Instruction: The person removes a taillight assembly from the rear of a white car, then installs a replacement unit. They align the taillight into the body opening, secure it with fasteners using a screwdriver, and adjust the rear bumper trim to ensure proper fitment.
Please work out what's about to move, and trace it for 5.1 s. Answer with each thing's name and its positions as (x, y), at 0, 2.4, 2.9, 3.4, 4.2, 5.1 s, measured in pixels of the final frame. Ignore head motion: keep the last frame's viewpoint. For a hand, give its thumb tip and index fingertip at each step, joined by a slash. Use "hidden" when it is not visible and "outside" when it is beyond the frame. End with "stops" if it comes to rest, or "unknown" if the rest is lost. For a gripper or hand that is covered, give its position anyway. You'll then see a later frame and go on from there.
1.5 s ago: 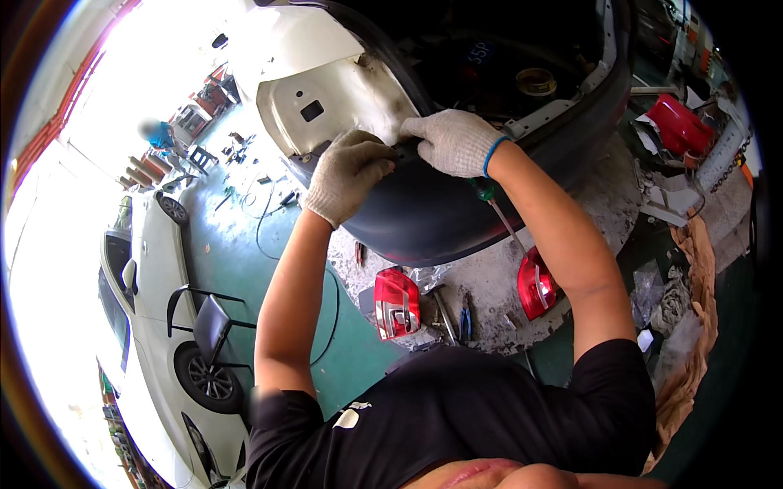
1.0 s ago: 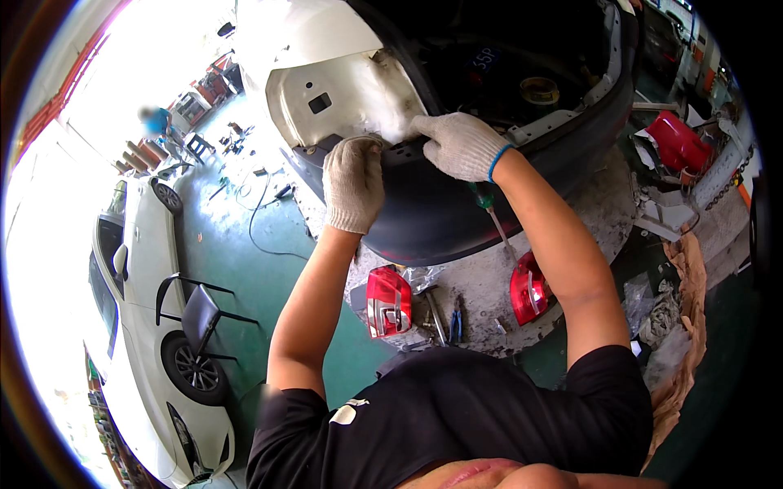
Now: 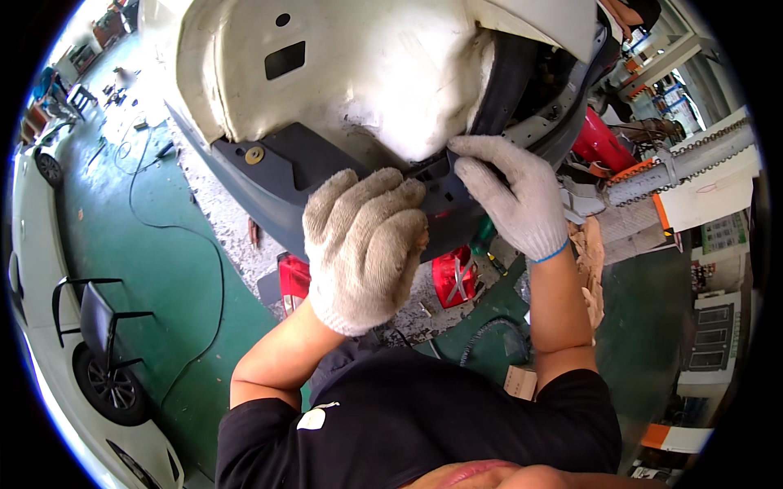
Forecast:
green-handled screwdriver: (478, 248) hidden hidden (542, 68) stops
left hand: (410, 228)/(420, 216) (414, 249)/(415, 232) (406, 210)/(409, 203) (417, 163)/(406, 161) (422, 176)/(411, 166) (419, 188)/(424, 167)

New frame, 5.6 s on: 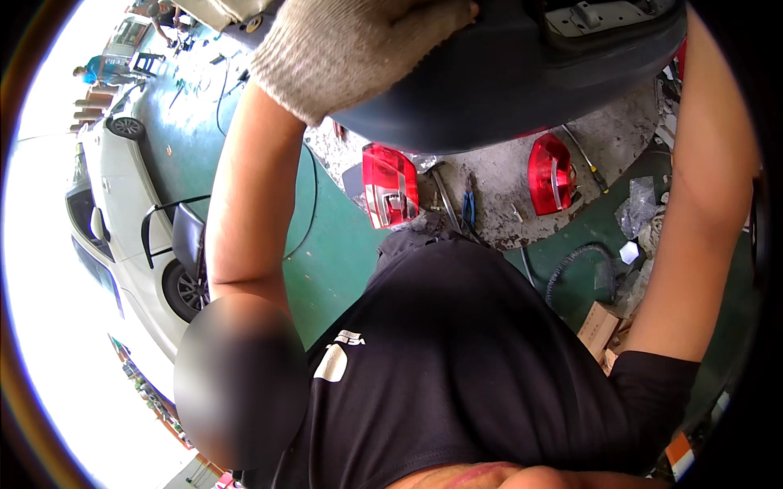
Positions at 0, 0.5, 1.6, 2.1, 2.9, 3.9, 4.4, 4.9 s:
green-handled screwdriver: outside (717, 106) (571, 206) (607, 131) (651, 59) (637, 105) (593, 147) (561, 99)
left hand: (470, 5)/outside (451, 3)/outside (464, 10)/outside (469, 10)/outside unknown

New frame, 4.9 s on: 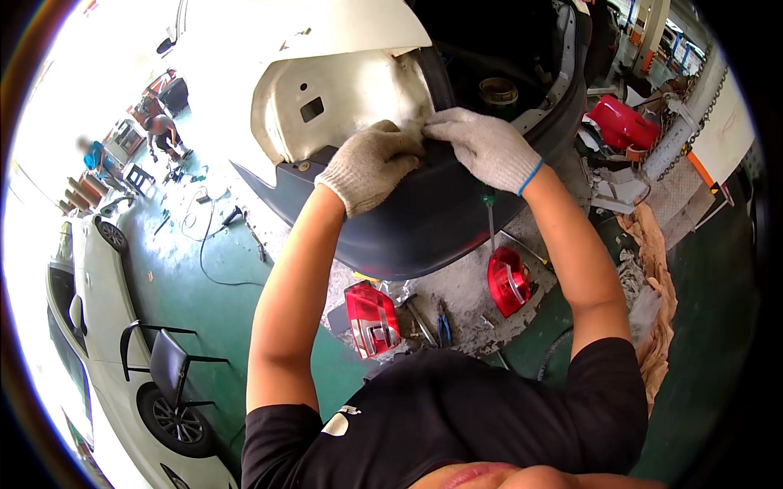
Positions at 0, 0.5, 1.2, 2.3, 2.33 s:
green-handled screwdriver: (489, 207) (484, 202) (495, 285) (459, 313) (456, 313)
left hand: (411, 163)/(417, 155) (404, 161)/(410, 152) (415, 165)/(417, 155) (400, 176)/(395, 165) (400, 178)/(395, 166)
right hand: (458, 144)/(433, 131) (436, 135)/(420, 129) (524, 231)/(516, 221) (468, 333)/(470, 335) (468, 334)/(470, 336)

